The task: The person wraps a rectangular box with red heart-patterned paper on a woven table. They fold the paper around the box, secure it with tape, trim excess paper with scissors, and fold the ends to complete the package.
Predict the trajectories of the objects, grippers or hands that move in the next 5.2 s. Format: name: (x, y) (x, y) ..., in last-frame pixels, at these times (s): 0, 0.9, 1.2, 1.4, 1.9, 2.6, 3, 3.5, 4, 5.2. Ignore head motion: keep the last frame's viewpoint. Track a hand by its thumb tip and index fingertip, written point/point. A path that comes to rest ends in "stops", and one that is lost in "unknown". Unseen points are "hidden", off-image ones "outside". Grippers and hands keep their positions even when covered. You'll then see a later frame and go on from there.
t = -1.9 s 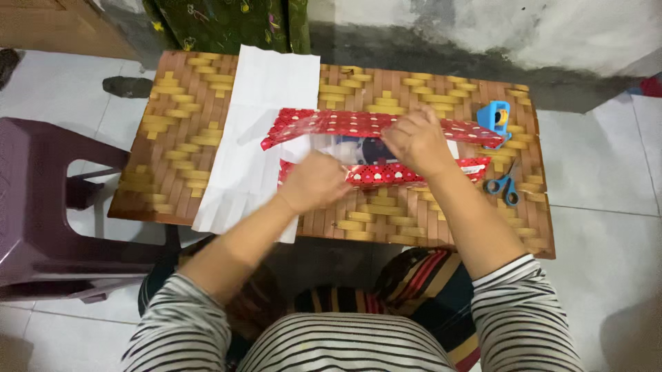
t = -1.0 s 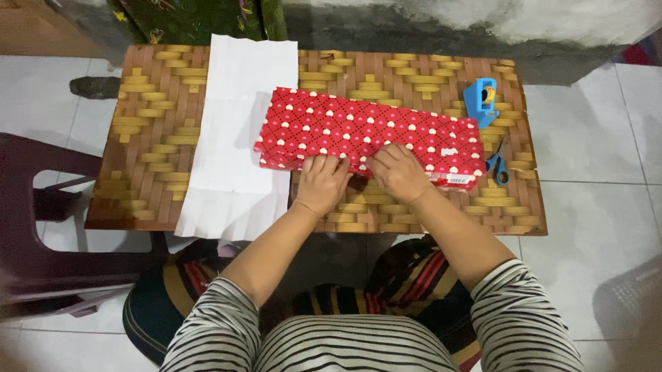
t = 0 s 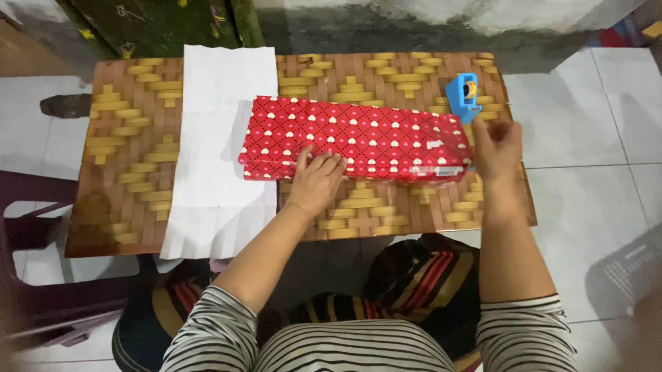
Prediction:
left hand: (344, 177)/(343, 160) (345, 174)/(343, 156) (347, 174)/(343, 157) (347, 174)/(345, 156) (307, 173)/(300, 158) (248, 153)/(247, 153) (257, 169)/(258, 151) (232, 159)/(239, 155) (356, 170)/(355, 154) (353, 170)/(355, 156)
right hand: (475, 118)/(490, 123) (449, 145)/(477, 124) (372, 172)/(378, 144) (366, 175)/(363, 157) (366, 173)/(368, 159) (367, 173)/(368, 159) (368, 172)/(370, 158) (367, 171)/(368, 157) (368, 171)/(370, 156) (470, 96)/(470, 101)

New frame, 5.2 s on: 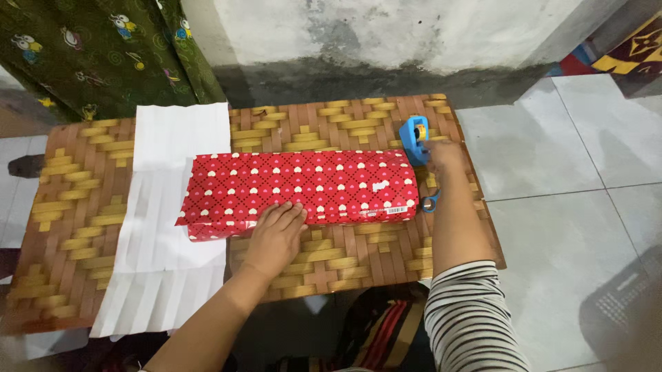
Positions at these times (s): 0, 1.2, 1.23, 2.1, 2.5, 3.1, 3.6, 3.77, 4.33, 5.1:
left hand: (303, 227)/(304, 213) (306, 227)/(305, 213) (306, 226)/(305, 213) (300, 226)/(294, 215) (299, 227)/(293, 214) (284, 225)/(294, 210) (278, 200)/(270, 171) (295, 233)/(279, 189) (295, 243)/(286, 196) (329, 229)/(322, 190)
right hand: (425, 142)/(426, 146) (430, 152)/(431, 152) (422, 155)/(422, 152) (318, 208)/(313, 196) (312, 212)/(311, 197) (358, 182)/(365, 160) (330, 213)/(334, 174) (321, 233)/(327, 186) (322, 241)/(334, 184) (342, 260)/(356, 218)

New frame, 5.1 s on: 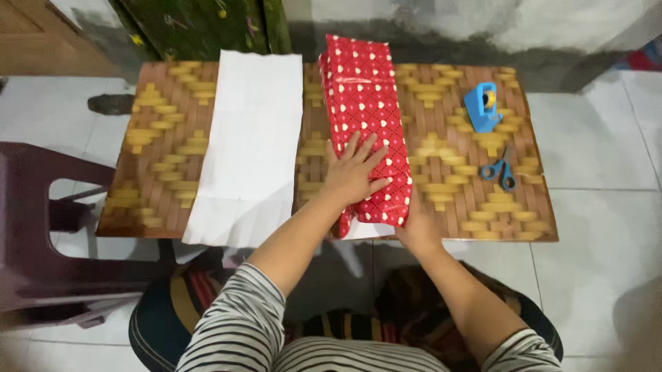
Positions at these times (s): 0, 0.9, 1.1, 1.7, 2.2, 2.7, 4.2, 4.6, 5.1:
box in red heart-patterned wrapping paper: (365, 132) (359, 124) (358, 123) (358, 115) (361, 110) stops
left hand: (386, 182)/(384, 144) (392, 180)/(375, 139) (387, 181)/(378, 137) (346, 175)/(350, 143) (345, 174)/(351, 143) (342, 172)/(351, 143) (319, 170)/(343, 150) (329, 179)/(344, 154) (339, 174)/(344, 152)
right hand: (391, 217)/(410, 177) (405, 224)/(416, 188) (395, 197)/(417, 168) (373, 173)/(376, 144) (363, 194)/(357, 182) (357, 200)/(350, 181) (347, 203)/(344, 175) (325, 208)/(341, 179) (348, 185)/(352, 182)

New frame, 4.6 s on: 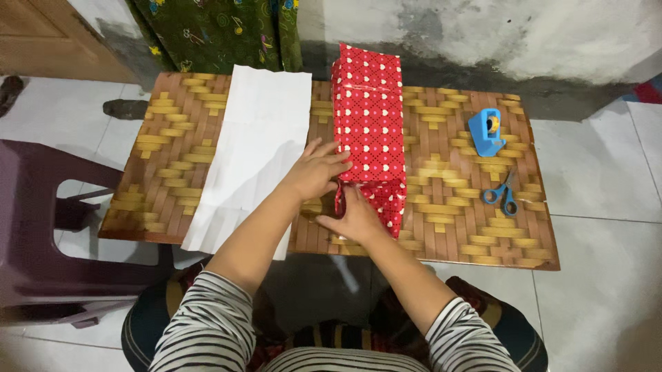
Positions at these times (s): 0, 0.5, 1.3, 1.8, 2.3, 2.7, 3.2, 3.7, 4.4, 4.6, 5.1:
box in red heart-patterned wrapping paper: (369, 127) (368, 123) (361, 123) (360, 120) (356, 119) (355, 118) (352, 117) (349, 120) (348, 116) (347, 114) (351, 111)
left hand: (332, 188)/(348, 165) (343, 185)/(349, 163) (344, 186)/(353, 152) (347, 189)/(348, 156) (345, 183)/(347, 158) (348, 184)/(347, 157) (355, 182)/(353, 158) (356, 170)/(370, 146) (365, 170)/(373, 145) (367, 170)/(374, 145) (370, 174)/(376, 146)
right hand: (327, 217)/(344, 190) (351, 195)/(355, 192) (356, 191)/(368, 186) (361, 193)/(372, 184) (367, 189)/(374, 187) (368, 187)/(378, 182) (392, 185)/(414, 174) (397, 168)/(402, 173) (390, 184)/(394, 180) (386, 185)/(391, 179) (382, 196)/(392, 179)

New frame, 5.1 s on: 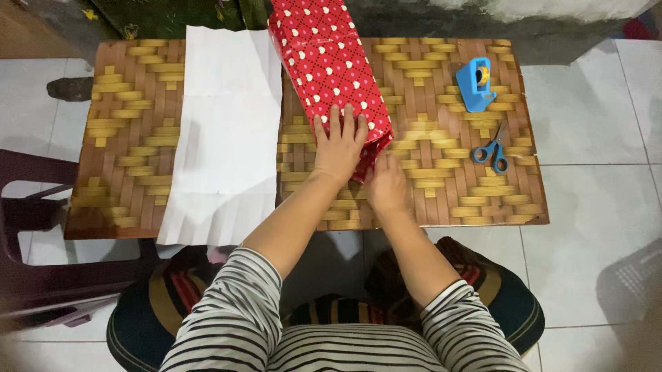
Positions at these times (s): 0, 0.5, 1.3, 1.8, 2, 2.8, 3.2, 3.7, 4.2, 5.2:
box in red heart-patterned wrapping paper: (330, 77) (328, 77) (354, 84) (356, 79) (357, 76) (354, 79) (353, 80) (350, 75) (351, 76) (344, 72)
left hand: (356, 147)/(360, 116) (357, 143)/(359, 116) (350, 160)/(359, 123) (332, 167)/(361, 127) (337, 172)/(361, 127) (334, 171)/(354, 131) (324, 172)/(328, 163) (324, 172)/(328, 164) (326, 174)/(328, 163) (334, 161)/(332, 135)
right hand: (370, 170)/(380, 151) (367, 178)/(370, 155) (365, 194)/(360, 165) (362, 170)/(361, 162) (355, 164)/(366, 164) (370, 170)/(364, 162) (367, 171)/(361, 165) (365, 169)/(357, 159) (360, 167)/(353, 162) (347, 150)/(362, 149)

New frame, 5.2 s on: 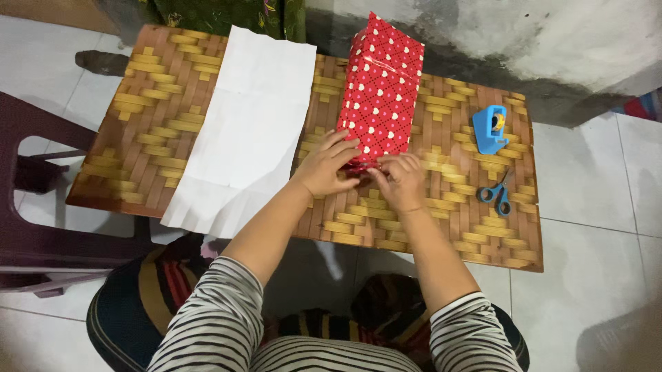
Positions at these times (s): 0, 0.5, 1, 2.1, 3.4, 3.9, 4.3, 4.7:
left hand: (355, 178)/(357, 153) (361, 164)/(356, 153) (361, 174)/(356, 159) (360, 183)/(358, 178) (365, 172)/(367, 167) (370, 175)/(369, 169) stops
right hand: (369, 169)/(384, 171) (375, 159)/(385, 159) (373, 173)/(373, 170) (370, 186)/(375, 181) (480, 146)/(487, 147) (522, 140)/(500, 144) (498, 142)/(500, 149) (505, 136)/(499, 138)

